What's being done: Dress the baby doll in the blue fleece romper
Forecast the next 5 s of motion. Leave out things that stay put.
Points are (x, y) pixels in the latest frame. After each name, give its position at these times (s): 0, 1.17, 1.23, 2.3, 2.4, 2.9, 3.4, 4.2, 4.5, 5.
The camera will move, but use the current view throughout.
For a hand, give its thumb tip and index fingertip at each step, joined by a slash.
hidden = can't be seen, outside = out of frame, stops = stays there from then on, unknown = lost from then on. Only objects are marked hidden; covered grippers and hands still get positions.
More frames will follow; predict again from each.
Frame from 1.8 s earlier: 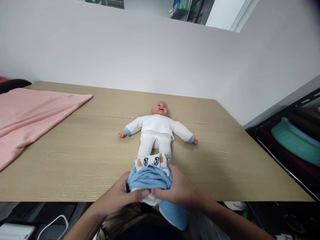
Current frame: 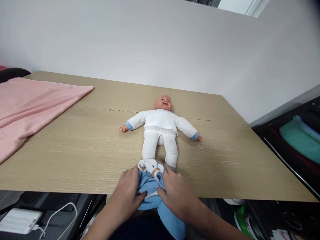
blue fleece romper: (151, 189) (150, 179) (151, 178) (154, 170) (152, 169) (151, 157) (157, 159) (166, 165) (166, 167) (165, 164)
left hand: (140, 191)/(145, 171) (145, 189)/(147, 167) (144, 187)/(145, 162) (140, 143)/(141, 146) (138, 141)/(140, 145) (140, 134)/(142, 140) (169, 140)/(167, 136) (169, 154)/(175, 154) (162, 167)/(166, 169) (168, 162)/(167, 165)
right hand: (161, 187)/(156, 174) (161, 178)/(155, 172) (160, 176)/(155, 169) (155, 173)/(148, 159) (156, 177)/(148, 159) (166, 140)/(167, 150) (177, 140)/(176, 153) (179, 182)/(172, 173) (179, 166)/(172, 171) (176, 174)/(172, 163)

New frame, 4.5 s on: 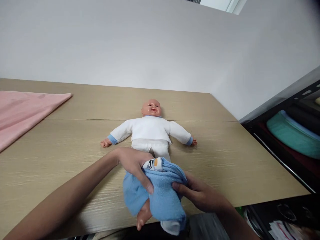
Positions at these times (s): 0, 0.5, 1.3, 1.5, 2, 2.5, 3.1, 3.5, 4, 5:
blue fleece romper: (158, 192) (157, 186) (158, 198) (159, 200) (167, 206) (161, 201) (159, 191) (156, 190) (157, 173) (151, 156)
left hand: (152, 196)/(158, 194) (159, 189)/(160, 188) (172, 204)/(169, 200) (170, 215)/(167, 205) (169, 203)/(170, 182) (162, 197)/(171, 177) (169, 190)/(166, 187) (172, 195)/(163, 180) (162, 161)/(155, 151) (142, 135)/(140, 136)
right hand: (173, 189)/(166, 192) (170, 198)/(166, 180) (178, 204)/(173, 191) (183, 204)/(178, 192) (183, 213)/(182, 197) (172, 209)/(177, 190) (175, 199)/(183, 186) (189, 178)/(179, 175) (168, 145)/(169, 148) (162, 135)/(164, 138)

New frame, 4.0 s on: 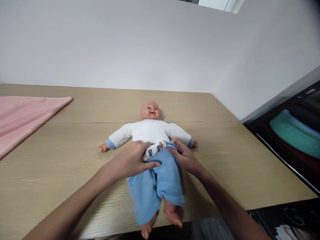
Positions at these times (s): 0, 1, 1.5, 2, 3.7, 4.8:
blue fleece romper: (156, 177) (151, 159) (154, 164) (152, 166) (155, 158) (151, 154)
baby doll in white top: (151, 138) (151, 140) (153, 144) (152, 145) (154, 140) (154, 138)
left hand: (161, 165)/(154, 154) (141, 138)/(139, 139) (135, 149)/(135, 146) (139, 149)/(139, 149) unknown
right hand: (168, 148)/(169, 151) (161, 138)/(164, 141) (173, 143)/(169, 141) (163, 145)/(168, 147) (170, 131)/(170, 134) (124, 127)/(114, 125)

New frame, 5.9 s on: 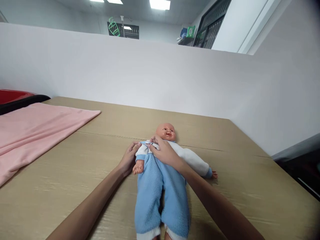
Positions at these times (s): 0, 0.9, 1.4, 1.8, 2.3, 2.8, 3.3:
blue fleece romper: (161, 181) (168, 182) (168, 179) (170, 181) stops
left hand: (141, 144)/(141, 145) (151, 142)/(149, 143) (153, 139)/(152, 142) (154, 140)/(151, 138) (144, 154)/(147, 144) (169, 150)/(169, 144) (192, 161)/(189, 159)
right hand: (149, 144)/(149, 143) (154, 146)/(159, 143) (156, 142)/(157, 143) (161, 144)/(164, 146) (180, 153)/(181, 157) (205, 172)/(203, 158) (204, 162)/(209, 157)

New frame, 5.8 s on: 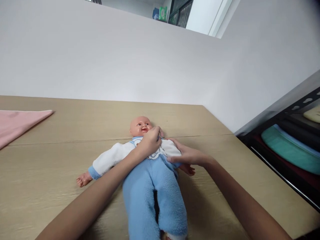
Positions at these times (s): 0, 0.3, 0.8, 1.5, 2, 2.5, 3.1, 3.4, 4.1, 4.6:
left hand: (157, 138)/(162, 137) (157, 140)/(163, 139) (158, 151)/(158, 148) (129, 168)/(126, 174) (127, 166)/(123, 167) outside (163, 235)/(170, 231) (164, 238)/(169, 231) (159, 238)/(165, 233) outside

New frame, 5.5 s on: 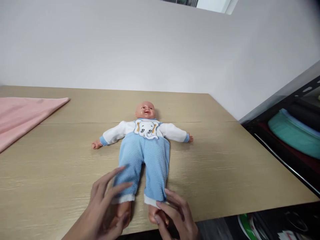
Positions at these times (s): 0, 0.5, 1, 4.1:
blue fleece romper: (145, 157) (145, 161) (143, 163) (98, 154)
baby doll in white top: (146, 139) (145, 140) (145, 140) (114, 123)
left hand: (122, 205)/(130, 185) (174, 143)/(176, 131) (174, 136)/(179, 128) (95, 98)/(105, 105)

